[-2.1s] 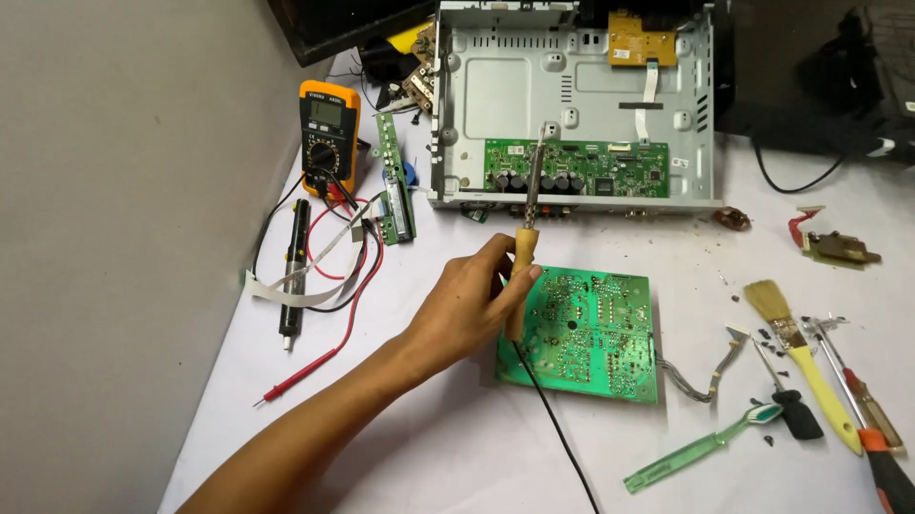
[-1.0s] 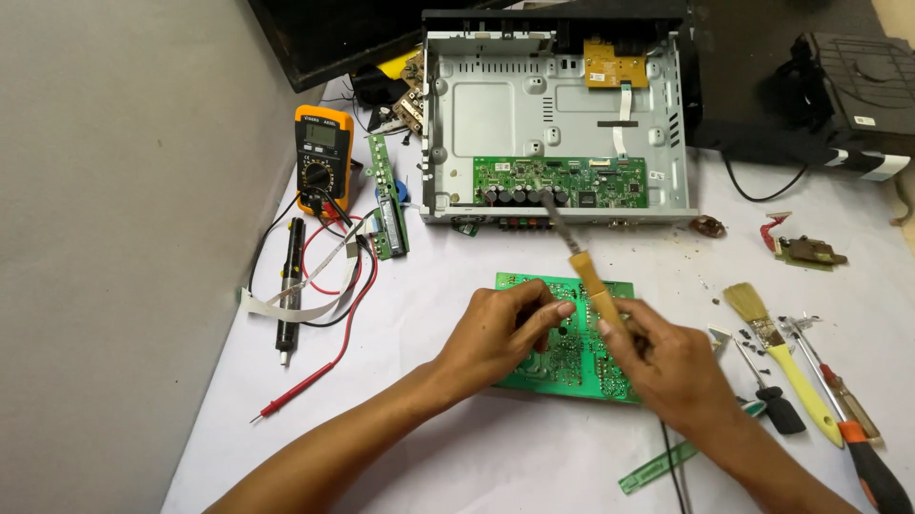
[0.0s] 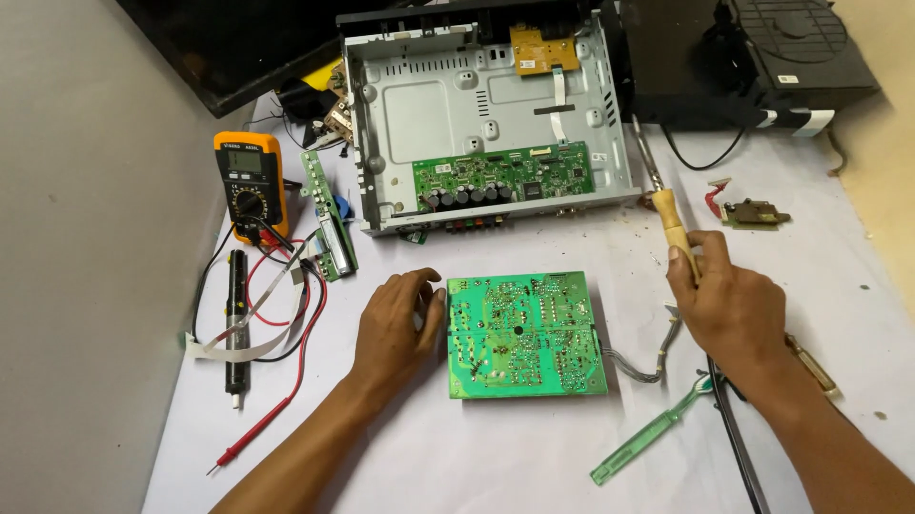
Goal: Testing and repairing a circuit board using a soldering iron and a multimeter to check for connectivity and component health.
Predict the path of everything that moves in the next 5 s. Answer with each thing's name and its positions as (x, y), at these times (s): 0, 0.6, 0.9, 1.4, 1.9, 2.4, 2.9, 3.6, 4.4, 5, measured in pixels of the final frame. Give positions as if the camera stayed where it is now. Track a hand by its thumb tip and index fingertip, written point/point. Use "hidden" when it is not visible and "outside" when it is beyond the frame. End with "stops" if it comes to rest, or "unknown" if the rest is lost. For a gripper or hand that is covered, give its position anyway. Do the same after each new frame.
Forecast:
soldering iron with wooden handle: (665, 206) (657, 220) (655, 221) (650, 225) (648, 227) (646, 225) (648, 224) (730, 212) (700, 219) (685, 222)
square green power supply board: (525, 336) (525, 336) (520, 337) (520, 338) (516, 323) (512, 304) stops
left hand: (441, 295)/(438, 281) (454, 303)/(451, 273) (482, 379)/(466, 271) (478, 414)/(467, 292) (476, 398)/(455, 305) (473, 373)/(452, 281) (475, 371)/(457, 279) (478, 370)/(453, 287) (462, 377)/(443, 276) (214, 280)/(236, 283)
right hand: (678, 258)/(697, 247) (668, 267)/(688, 256) (665, 267)/(683, 257) (657, 270)/(678, 258) (648, 274)/(675, 252) (648, 281)/(678, 242) (658, 273)/(674, 243) (758, 299)/(777, 236) unknown

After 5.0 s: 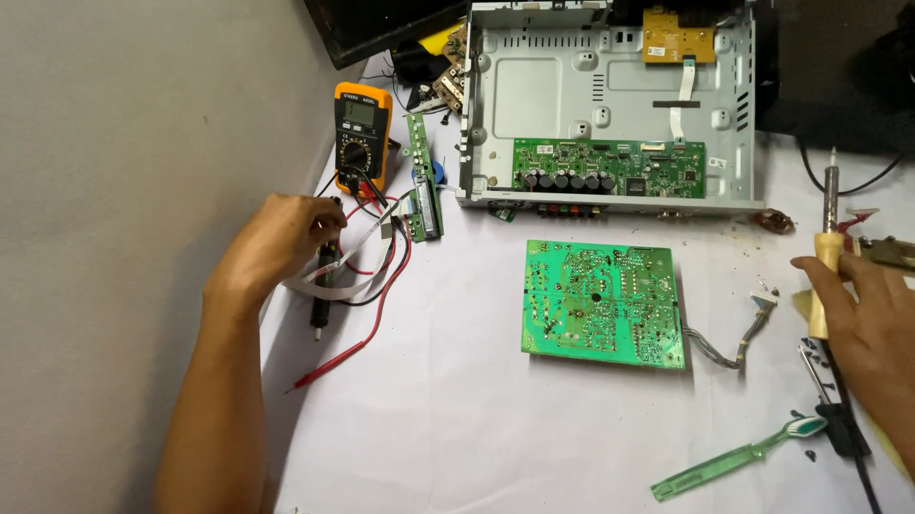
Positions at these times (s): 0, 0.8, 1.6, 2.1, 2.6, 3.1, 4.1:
soldering iron with wooden handle: (828, 247) (887, 278) outside outside stops
red multimeter probe: (327, 366) hidden (284, 358) (369, 359) (345, 344) (335, 294) (388, 359)
narrow display board with ribbon cable: (422, 177) (422, 177) (422, 177) (437, 189) stops
left hand: (321, 221)/(339, 228) (375, 319)/(367, 315) (364, 301)/(367, 291) (386, 317)/(388, 275) (363, 249)/(352, 198) (362, 222)/(374, 176) (376, 384)/(395, 324)
right hand: (812, 301)/(807, 259) (889, 350)/(858, 282) unknown

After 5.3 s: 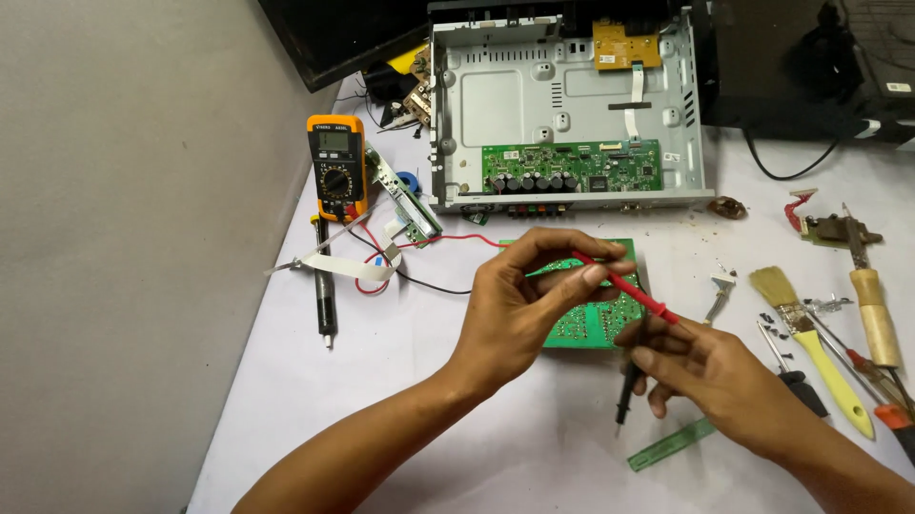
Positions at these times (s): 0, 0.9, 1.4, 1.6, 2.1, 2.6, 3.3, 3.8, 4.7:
red multimeter probe: (629, 288) (577, 365) (593, 304) (553, 335) (570, 345) (567, 324) (655, 258) (690, 236) (686, 296)
black multimeter probe: (628, 388) (567, 364) (555, 360) (545, 328) (547, 305) (549, 302) (376, 424) (474, 273) (475, 299)
left hand: (599, 274)/(604, 252) (572, 367)/(586, 349) (562, 369)/(557, 286) (544, 338)/(529, 267) (545, 311)/(537, 256) (546, 302)/(541, 245) (390, 453)/(462, 360) (475, 271)/(466, 260) (472, 285)/(485, 265)
right hand: (636, 357)/(617, 342) (595, 388)/(575, 379) (610, 315)/(587, 304) (554, 355)/(567, 350) (550, 337)/(559, 313) (545, 315)/(540, 300) (644, 239)/(624, 256) (694, 217)/(694, 225) (702, 275)/(691, 292)

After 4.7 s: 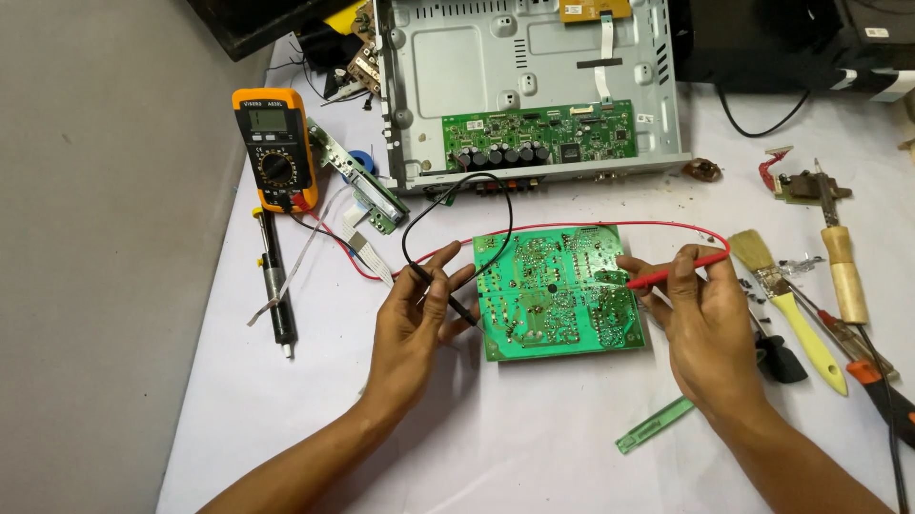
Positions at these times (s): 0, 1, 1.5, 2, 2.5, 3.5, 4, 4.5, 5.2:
red multimeter probe: (669, 273) (661, 268) (641, 287) (647, 287) (644, 283) (650, 279) (657, 275) (658, 276) (666, 287)
black multimeter probe: (445, 296) (441, 257) (452, 279) (452, 277) (459, 274) (469, 272) (473, 271) (472, 271) (466, 268)
left hand: (441, 281)/(453, 255) (438, 252)/(431, 254) (462, 280)/(466, 275) (460, 277)/(465, 272) (472, 281)/(464, 268) (475, 279)/(473, 268) (475, 277)/(477, 265) (474, 278)/(476, 266) (468, 272)/(470, 263)
right hand: (686, 251)/(674, 267) (654, 263)/(656, 263) (630, 290)/(634, 282) (641, 284)/(638, 275) (629, 288)/(634, 273) (640, 281)/(641, 271) (645, 281)/(647, 262) (644, 281)/(646, 268) (654, 290)/(655, 281)

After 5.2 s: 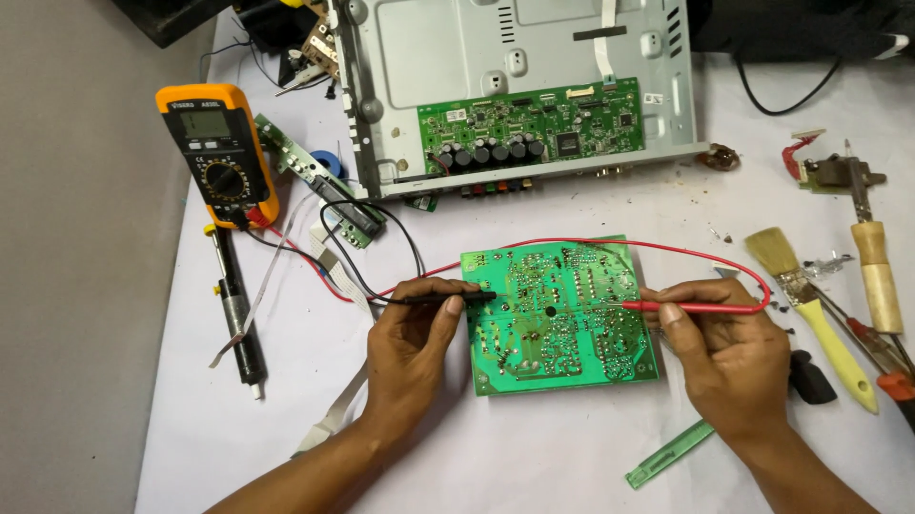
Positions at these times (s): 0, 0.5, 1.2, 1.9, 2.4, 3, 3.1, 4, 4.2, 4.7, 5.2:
square green power supply board: (556, 314) (556, 314) (556, 314) (556, 314) (556, 314) (556, 314) (553, 313) (564, 348) stops
red multimeter probe: (682, 307) (699, 309) (688, 301) (690, 304) (692, 298) (695, 283) (691, 283) (767, 346) (766, 345) (773, 349) (777, 356)
black multimeter probe: (452, 297) (426, 302) (427, 300) (426, 299) (426, 298) (409, 313) (414, 318) (398, 405) (400, 408) (400, 406) (410, 428)
left hand: (454, 303)/(457, 290) (421, 297)/(425, 290) (424, 298)/(426, 287) (424, 296)/(428, 287) (423, 295)/(424, 286) (452, 298)/(437, 293) (462, 311)/(452, 282) (428, 356)/(456, 367) (429, 363)/(454, 371) (434, 371)/(450, 377) (451, 389)/(453, 399)
right hand: (669, 311)/(669, 300) (693, 304)/(688, 302) (678, 300)/(670, 297) (681, 303)/(672, 296) (684, 298)/(674, 291) (636, 318)/(658, 308) (633, 317)/(653, 309) (705, 342)/(708, 372) (696, 341)/(704, 371) (674, 361)/(704, 380) (685, 363)/(704, 383)

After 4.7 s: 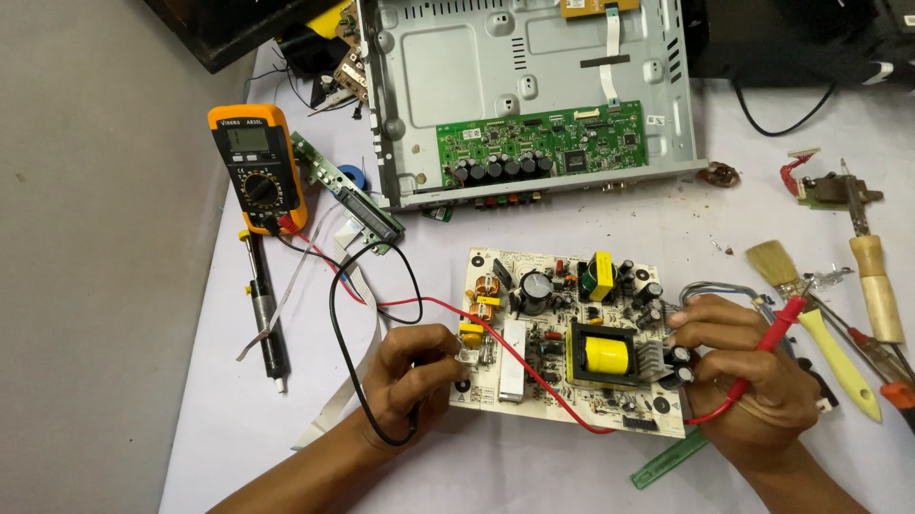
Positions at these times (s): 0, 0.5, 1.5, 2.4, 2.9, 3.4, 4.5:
square green power supply board: (569, 340) (569, 344) (569, 346) (571, 316) (571, 328) stops
red multimeter probe: (765, 346) (769, 351) (771, 353) (732, 287) (705, 288) (721, 280) (712, 283)
black multimeter probe: (416, 393) (425, 413) (424, 417) (412, 339) (436, 335) (418, 308) (436, 290)
left hand: (448, 362)/(463, 367) (463, 379)/(465, 387) (457, 383)/(463, 397) (485, 330)/(475, 280) (486, 328)/(485, 287) (418, 284)/(437, 259) (450, 295)/(448, 285)
right hand: (674, 357)/(701, 376) (683, 360)/(702, 379) (688, 353)/(698, 375) (663, 325)/(679, 292) (651, 323)/(647, 300) (683, 307)/(668, 285) (712, 284)/(695, 283)

